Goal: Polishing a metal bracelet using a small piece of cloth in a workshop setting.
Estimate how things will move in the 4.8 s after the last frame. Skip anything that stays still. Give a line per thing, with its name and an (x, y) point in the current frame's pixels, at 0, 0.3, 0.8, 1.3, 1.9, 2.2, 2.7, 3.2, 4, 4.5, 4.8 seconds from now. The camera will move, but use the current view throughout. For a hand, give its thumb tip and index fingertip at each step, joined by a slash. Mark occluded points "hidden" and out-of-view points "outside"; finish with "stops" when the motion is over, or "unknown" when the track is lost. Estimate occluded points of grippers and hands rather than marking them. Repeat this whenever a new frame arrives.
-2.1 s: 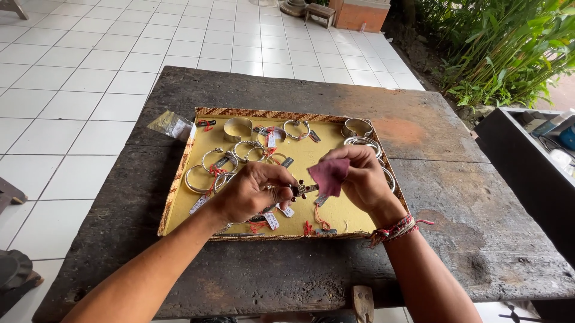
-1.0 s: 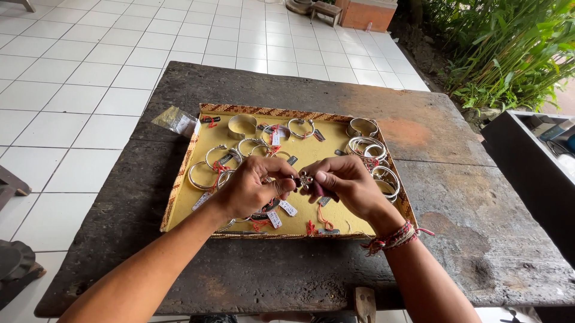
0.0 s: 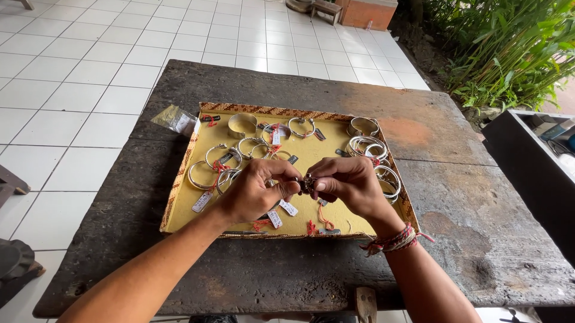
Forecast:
silver bracelet with flower ornament: (306, 185) (304, 175) (301, 174) (303, 177) (304, 173) (302, 174) (306, 175) (305, 173) (306, 184) (307, 186) (302, 184)
small maroon polishing cloth: (314, 188) (313, 171) (311, 173) (310, 165) (312, 179) (308, 160) (307, 175) (308, 183) (313, 194) (312, 194) (311, 190)
left hand: (302, 184)/(300, 191) (294, 179)/(295, 186) (294, 178)/(296, 181) (296, 180)/(294, 189) (295, 182)/(295, 188) (295, 177)/(293, 187) (301, 184)/(303, 189) (301, 184)/(306, 187) (304, 193)/(306, 201) (301, 186)/(302, 198) (300, 185)/(301, 197)
right hand: (312, 183)/(309, 182) (316, 174)/(314, 163) (316, 169)/(314, 160) (311, 173)/(312, 172) (317, 161)/(316, 167) (311, 167)/(305, 171) (307, 166)/(309, 163) (307, 170)/(303, 168) (310, 193)/(312, 184) (307, 192)/(310, 185) (309, 187)/(310, 182)

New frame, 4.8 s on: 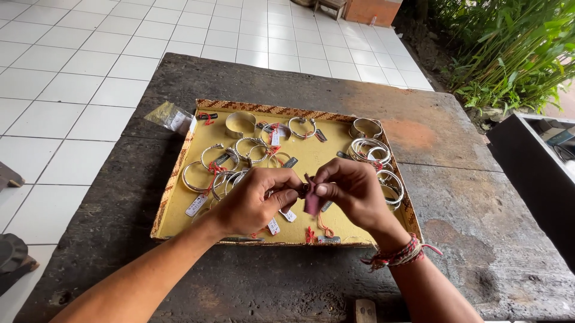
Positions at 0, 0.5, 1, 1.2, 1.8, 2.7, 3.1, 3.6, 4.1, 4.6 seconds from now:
small maroon polishing cloth: (312, 197) (318, 196) (326, 189) (306, 195) (312, 199) (318, 188) (331, 185) (322, 191) (330, 186) (324, 189)
right hand: (309, 194)/(311, 189) (316, 182)/(316, 180) (336, 173)/(333, 171) (304, 188)/(302, 183) (309, 190)/(306, 185) (309, 182)/(310, 191) (326, 182)/(326, 194) (319, 192)/(320, 193) (327, 178)/(324, 182) (321, 186)/(316, 178)

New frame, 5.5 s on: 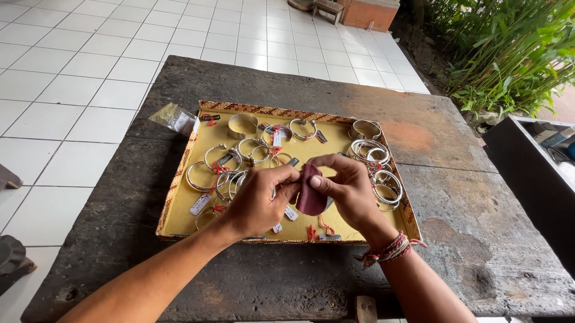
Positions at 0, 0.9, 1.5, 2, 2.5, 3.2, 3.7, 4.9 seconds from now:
silver bracelet with flower ornament: (299, 179) (305, 184) (309, 188) (309, 190) (308, 182) (308, 182) (306, 179) (304, 175)
small maroon polishing cloth: (311, 191) (312, 202) (322, 198) (319, 206) (332, 198) (321, 197) (323, 198) (326, 181)
left hand: (301, 182)/(306, 193) (301, 189)/(301, 204) (304, 184)/(305, 197) (302, 187)/(301, 201) (299, 180)/(300, 194) (300, 180)/(299, 195) (301, 180)/(302, 193) (295, 173)/(295, 187)
right hand: (310, 178)/(311, 166) (308, 191)/(312, 186) (321, 182)/(318, 186) (314, 198)/(313, 188) (328, 181)/(333, 180) (317, 183)/(319, 179) (317, 178)/(314, 175) (325, 164)/(324, 161)

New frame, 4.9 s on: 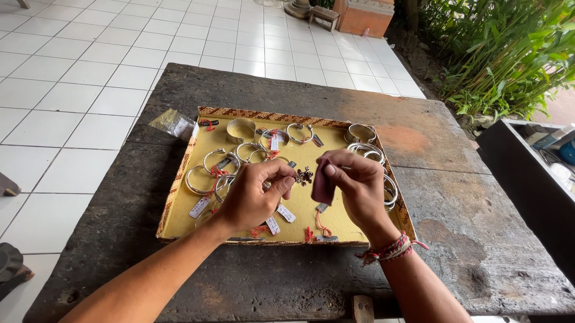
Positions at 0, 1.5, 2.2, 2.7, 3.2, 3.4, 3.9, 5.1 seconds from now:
small maroon polishing cloth: (323, 183) (308, 196) (315, 200) (321, 194) (317, 198) (326, 187) (326, 178) (309, 196)
left hand: (293, 175)/(294, 189) (300, 182)/(301, 192) (299, 181)/(297, 197) (298, 181)/(297, 195) (296, 181)/(296, 195) (296, 182)/(298, 196) (295, 182)/(297, 193) (299, 187)/(299, 199)
right hand: (322, 166)/(322, 163) (302, 186)/(309, 174) (311, 191)/(311, 175) (313, 182)/(316, 170) (308, 179)/(308, 179) (321, 162)/(319, 167) (324, 170)/(326, 152) (299, 200)/(305, 182)

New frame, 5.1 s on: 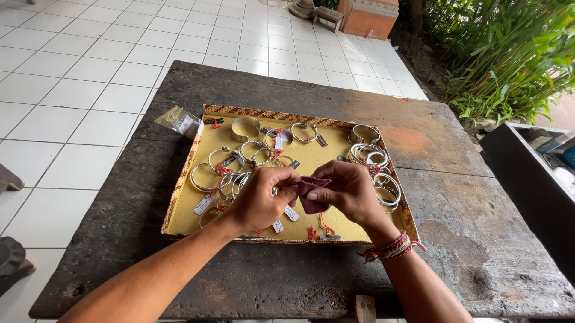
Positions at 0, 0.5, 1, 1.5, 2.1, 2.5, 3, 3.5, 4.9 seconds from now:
silver bracelet with flower ornament: hidden (300, 185) (303, 179) (305, 182) (307, 185) (306, 180) (293, 174) (293, 173) (300, 176)
left hand: (303, 186)/(303, 197) (301, 180)/(305, 189) (298, 175)/(301, 185) (296, 177)/(301, 184) (304, 180)/(304, 189) (299, 176)/(299, 184) (301, 172)/(309, 162) (302, 176)/(307, 168) (296, 175)/(304, 165)
right hand: (303, 198)/(309, 181) (300, 195)/(306, 176) (305, 189)/(304, 172) (303, 199)/(307, 179) (303, 203)/(308, 180) (311, 188)/(311, 181) (307, 188)/(311, 190) (304, 186)/(302, 194) (308, 183)/(306, 189)

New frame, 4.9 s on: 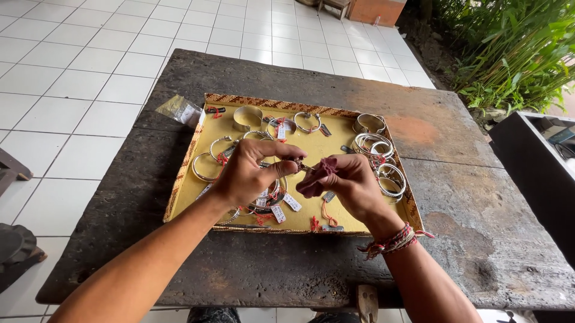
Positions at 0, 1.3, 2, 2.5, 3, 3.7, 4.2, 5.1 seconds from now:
silver bracelet with flower ornament: (302, 167) (306, 167) (313, 163) (323, 172) (326, 186) (306, 171) stops
small maroon polishing cloth: (317, 178) (324, 176) (318, 174) (318, 162) (315, 168) (333, 157) (312, 177) (307, 174)
left hand: (298, 165)/(306, 155) (295, 163)/(301, 151) (307, 175)/(305, 162) (314, 180)/(311, 174) (304, 187)/(316, 191) (306, 182)/(303, 187) (305, 187)/(305, 193) (305, 185)/(302, 193)
right hand: (310, 174)/(309, 181) (321, 167)/(321, 165) (311, 161)/(313, 158) (318, 157)/(323, 157) (308, 169)/(318, 168) (334, 156)/(339, 153) (300, 172)/(308, 178) (311, 172)/(307, 170)

